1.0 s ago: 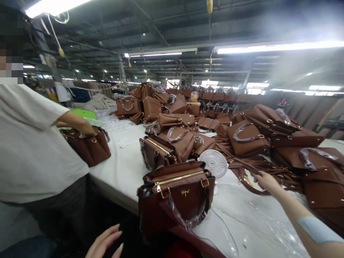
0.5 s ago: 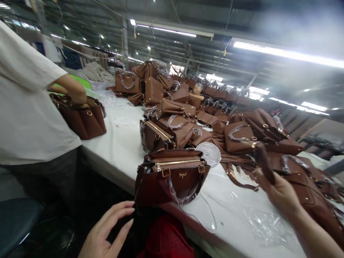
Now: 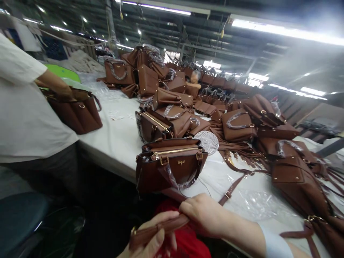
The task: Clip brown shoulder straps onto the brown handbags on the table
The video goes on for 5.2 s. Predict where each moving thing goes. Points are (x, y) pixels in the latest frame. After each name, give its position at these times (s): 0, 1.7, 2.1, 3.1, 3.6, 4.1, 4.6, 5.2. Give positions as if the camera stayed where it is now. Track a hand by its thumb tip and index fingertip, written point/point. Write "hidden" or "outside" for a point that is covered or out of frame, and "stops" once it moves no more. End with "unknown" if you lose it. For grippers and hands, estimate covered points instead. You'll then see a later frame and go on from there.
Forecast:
brown leather shoulder strap with gold buckle: (160, 229) (90, 242) outside (147, 214) (147, 211) (149, 217) (149, 225) (156, 226)
left hand: (159, 230)/(170, 213) outside outside (151, 221)/(152, 213) (143, 214)/(145, 219) (147, 217)/(148, 220) (146, 235)/(146, 234) (153, 236)/(154, 229)
right hand: (187, 216)/(186, 217) (166, 208)/(165, 217) (163, 232)/(166, 233) (161, 210)/(162, 212) (158, 213)/(157, 201) (152, 223)/(150, 211) (154, 225)/(157, 228) (169, 204)/(167, 223)

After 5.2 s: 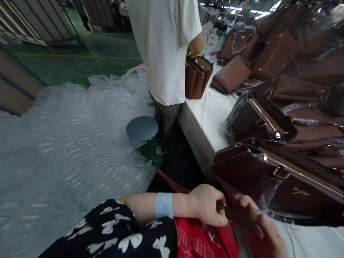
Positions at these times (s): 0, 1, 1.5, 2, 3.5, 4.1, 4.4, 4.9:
brown leather shoulder strap with gold buckle: (230, 213) (227, 209) (265, 220) (242, 195) (212, 203) (219, 185) (224, 193) (226, 195)
left hand: (223, 216)/(223, 210) (218, 207)/(218, 203) (222, 203)/(221, 204) (210, 195)/(216, 199) (208, 171)/(204, 176) (210, 173)/(205, 178) (220, 198)/(219, 194) (224, 193)/(218, 197)
right hand: (260, 215)/(248, 226) (227, 221)/(222, 224) unknown

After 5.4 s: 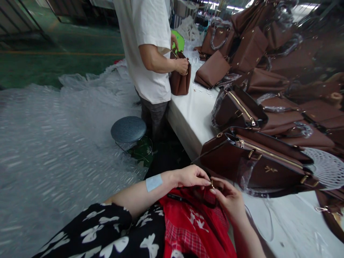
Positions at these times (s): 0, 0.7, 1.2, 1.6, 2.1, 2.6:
brown leather shoulder strap with gold buckle: (211, 188) (214, 177) (209, 177) (204, 178) (209, 178) (214, 181)
left hand: (211, 185)/(210, 188) (201, 165)/(207, 162) (201, 169)/(206, 171) (193, 163)/(196, 162) (192, 161)/(196, 159) (193, 153)/(195, 152)
right hand: (212, 188)/(212, 180) (225, 180)/(220, 178) (219, 182)/(214, 179) (217, 187)/(211, 182) (226, 187)/(216, 177) (237, 194)/(229, 183)

